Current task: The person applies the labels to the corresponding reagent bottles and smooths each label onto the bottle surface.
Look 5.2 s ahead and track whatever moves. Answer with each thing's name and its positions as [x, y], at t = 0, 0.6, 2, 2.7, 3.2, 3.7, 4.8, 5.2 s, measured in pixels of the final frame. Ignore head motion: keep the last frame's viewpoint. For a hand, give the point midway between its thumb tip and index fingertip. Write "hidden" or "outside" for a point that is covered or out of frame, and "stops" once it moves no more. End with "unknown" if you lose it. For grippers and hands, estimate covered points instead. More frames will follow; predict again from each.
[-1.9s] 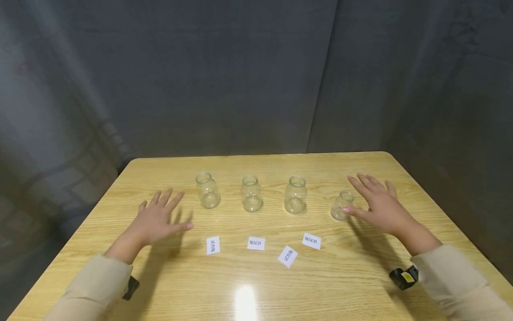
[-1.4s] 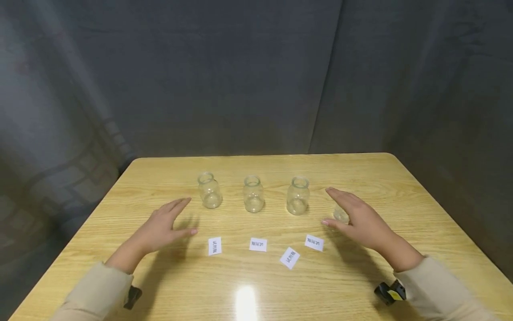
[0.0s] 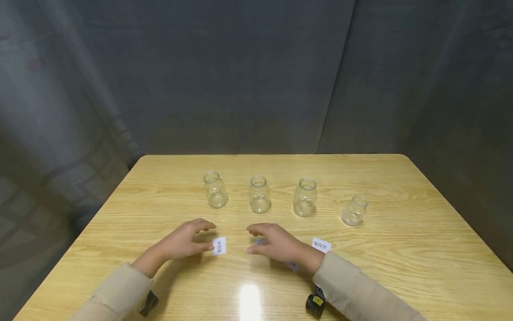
white printed label: [220, 246] [220, 246] [218, 245] [225, 237] [230, 228] [234, 223] [246, 225] [244, 224]
left hand: [216, 240] [220, 243] [218, 243] [223, 233] [227, 225] [231, 224] [238, 224] [237, 223]
right hand: [249, 241] [236, 241] [227, 241] [229, 237] [235, 228] [239, 221] [246, 222] [248, 220]

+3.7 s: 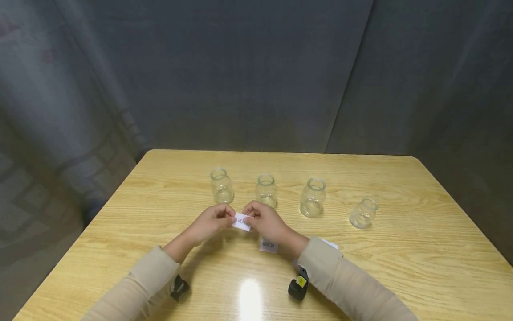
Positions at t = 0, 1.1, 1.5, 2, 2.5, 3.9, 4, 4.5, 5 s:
white printed label: [241, 221] [253, 224] [251, 223] [247, 222] [248, 224] [244, 231] [244, 232] [248, 232] [250, 228]
left hand: [237, 222] [244, 223] [243, 222] [245, 221] [248, 226] [238, 229] [237, 230] [233, 233] [229, 235]
right hand: [245, 220] [253, 221] [255, 219] [252, 224] [249, 229] [249, 234] [249, 234] [253, 230] [252, 225]

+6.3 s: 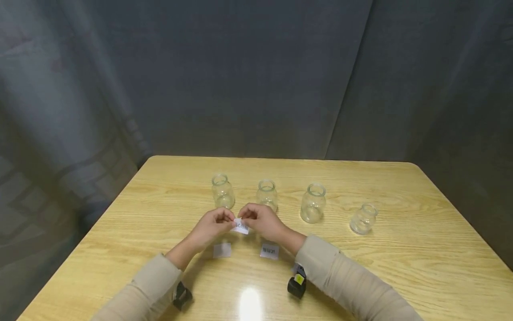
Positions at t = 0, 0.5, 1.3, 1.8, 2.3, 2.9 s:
white printed label: [240, 226] [232, 217] [225, 205] stops
left hand: [237, 225] [228, 216] [220, 206] [219, 202] [218, 202] [217, 195]
right hand: [242, 222] [237, 217] [232, 204] [230, 200] [230, 199] [230, 192]

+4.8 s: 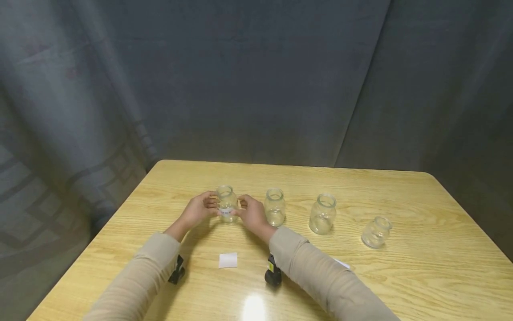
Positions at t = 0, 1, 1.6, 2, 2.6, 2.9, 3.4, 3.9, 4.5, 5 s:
white printed label: hidden [277, 263] [277, 263] [277, 263] [277, 263] [276, 264] [275, 264] [277, 261] [279, 246] [279, 235]
left hand: [221, 205] [217, 215] [240, 232] [256, 242] [271, 254] [271, 258] [274, 259] [275, 258] [276, 245] [275, 237]
right hand: [236, 207] [244, 220] [264, 231] [274, 243] [282, 260] [283, 266] [283, 270] [285, 263] [287, 246] [286, 241]

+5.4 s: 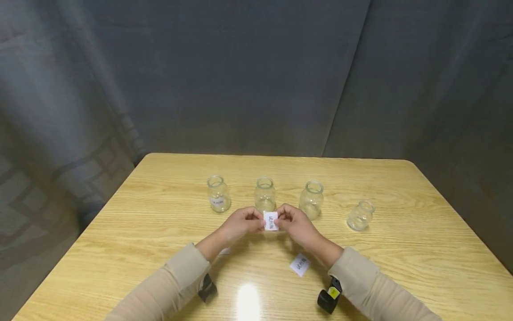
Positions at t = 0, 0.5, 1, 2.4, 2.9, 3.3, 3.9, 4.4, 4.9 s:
white printed label: [271, 221] [274, 220] [277, 223] [270, 226] [271, 228] [273, 232] [276, 229] [282, 223] [276, 225]
blank white backing paper: hidden hidden hidden hidden [267, 229] [266, 230] [264, 230] [266, 240] [266, 247]
left hand: [267, 224] [269, 220] [271, 221] [272, 227] [268, 228] [265, 230] [264, 230] [265, 237] [271, 230]
right hand: [277, 224] [279, 221] [278, 220] [272, 230] [274, 230] [274, 234] [281, 230] [287, 221] [282, 222]

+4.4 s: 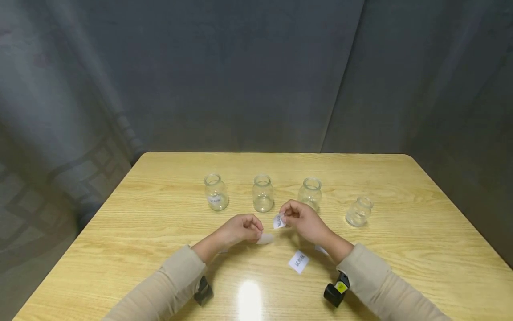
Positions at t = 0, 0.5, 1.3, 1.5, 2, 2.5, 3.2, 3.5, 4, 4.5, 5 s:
white printed label: [280, 221] [274, 223] [267, 217] [267, 214] [265, 208] [264, 206] stops
left hand: [264, 236] [269, 228] [263, 220] [264, 217] [262, 210] [260, 208] [259, 204] [258, 204] [257, 195] stops
right hand: [285, 219] [279, 220] [276, 219] [275, 215] [274, 208] [273, 205] [272, 203] [271, 202] [271, 193] [269, 195] [269, 198]

